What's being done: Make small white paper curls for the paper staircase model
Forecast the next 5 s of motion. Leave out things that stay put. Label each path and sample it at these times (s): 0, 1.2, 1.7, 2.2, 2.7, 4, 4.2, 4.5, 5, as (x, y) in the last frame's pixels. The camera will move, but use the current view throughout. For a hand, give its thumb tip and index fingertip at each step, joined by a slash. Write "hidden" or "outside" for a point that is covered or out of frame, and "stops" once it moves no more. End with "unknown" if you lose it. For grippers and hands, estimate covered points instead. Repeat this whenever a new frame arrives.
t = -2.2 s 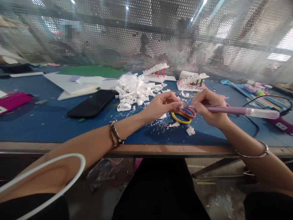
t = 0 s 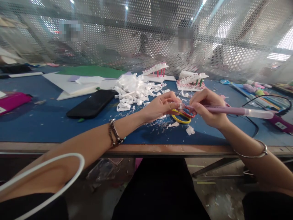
left hand: (181, 105)/(176, 105) (181, 107)/(179, 105) (183, 110)/(181, 106) (183, 112)/(180, 109) (184, 112)/(180, 108) (182, 105)/(179, 103) (182, 105)/(177, 103) (183, 105)/(177, 105) (183, 106)/(178, 106)

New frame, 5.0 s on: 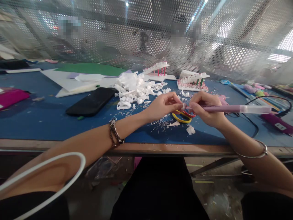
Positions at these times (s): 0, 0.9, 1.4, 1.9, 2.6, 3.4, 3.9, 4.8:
pink marker pen: (228, 109) (229, 110) (232, 108) (232, 110) (234, 111) (231, 112) (231, 113) (226, 116)
right hand: (189, 106)/(194, 109) (191, 105)/(194, 108) (193, 103)/(196, 108) (193, 105)/(196, 107) (199, 104)/(199, 108) (194, 107)/(196, 111) (190, 109)/(193, 111) (186, 110)/(190, 111)

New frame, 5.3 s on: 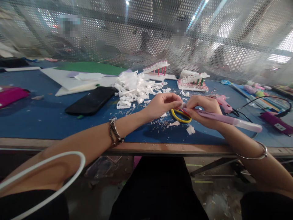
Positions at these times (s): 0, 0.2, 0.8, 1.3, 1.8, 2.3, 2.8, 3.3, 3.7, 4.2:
pink marker pen: (223, 119) (224, 118) (227, 116) (228, 114) (226, 114) (232, 109) (231, 111) (232, 110) (234, 110) (235, 111)
left hand: (184, 104)/(181, 104) (183, 102)/(181, 103) (183, 102)/(180, 102) (183, 101)/(180, 101) (183, 107)/(188, 100) (185, 107)/(185, 104) (185, 109)/(187, 107) (185, 109)/(188, 110) stops
right hand: (186, 112)/(189, 113) (187, 110)/(190, 112) (190, 106)/(194, 110) (191, 105)/(193, 108) (189, 104)/(192, 107) (194, 103)/(195, 108) (194, 103)/(195, 107) (195, 103)/(196, 108) (196, 102)/(197, 107) (197, 102)/(197, 107)

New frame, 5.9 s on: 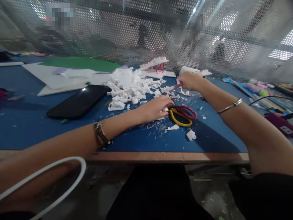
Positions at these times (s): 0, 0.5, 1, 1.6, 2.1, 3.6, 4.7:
pink marker pen: (173, 88) (176, 83) stops
pink hot glue gun: hidden (224, 99) (223, 99) (225, 86) (224, 83) (213, 83) (232, 99)
left hand: (169, 112)/(174, 105) (174, 92)/(175, 89) (187, 87)/(189, 87) (180, 100)/(185, 99) (182, 89)/(184, 90) (185, 90)/(185, 91) (181, 84)/(180, 86)
right hand: (183, 87)/(183, 87) (206, 83)/(209, 86) (220, 100)/(232, 106) (227, 94)/(232, 93) (225, 90)/(227, 95) (210, 99)/(220, 99) (236, 102)/(244, 102)

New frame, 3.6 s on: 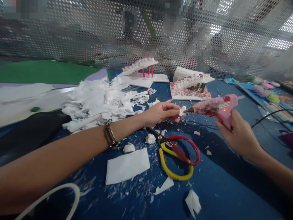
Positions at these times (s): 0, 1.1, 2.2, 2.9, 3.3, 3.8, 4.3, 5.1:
small white paper curl: (182, 112) (174, 104) (175, 98) hidden hidden hidden hidden hidden
pink hot glue gun: (221, 107) (243, 118) (239, 118) stops
paper staircase model with green pillars: (191, 87) (191, 87) (193, 101) stops
left hand: (181, 113)/(181, 112) (175, 103)/(173, 103) (175, 103)/(173, 99) (177, 107)/(174, 104) (177, 107)/(174, 102) (176, 104)/(177, 104) (176, 105)/(175, 104) (173, 102)/(176, 106)
right hand: (216, 122)/(230, 125) (246, 119)/(255, 118) (200, 96)/(199, 87) (201, 97)/(202, 87) stops

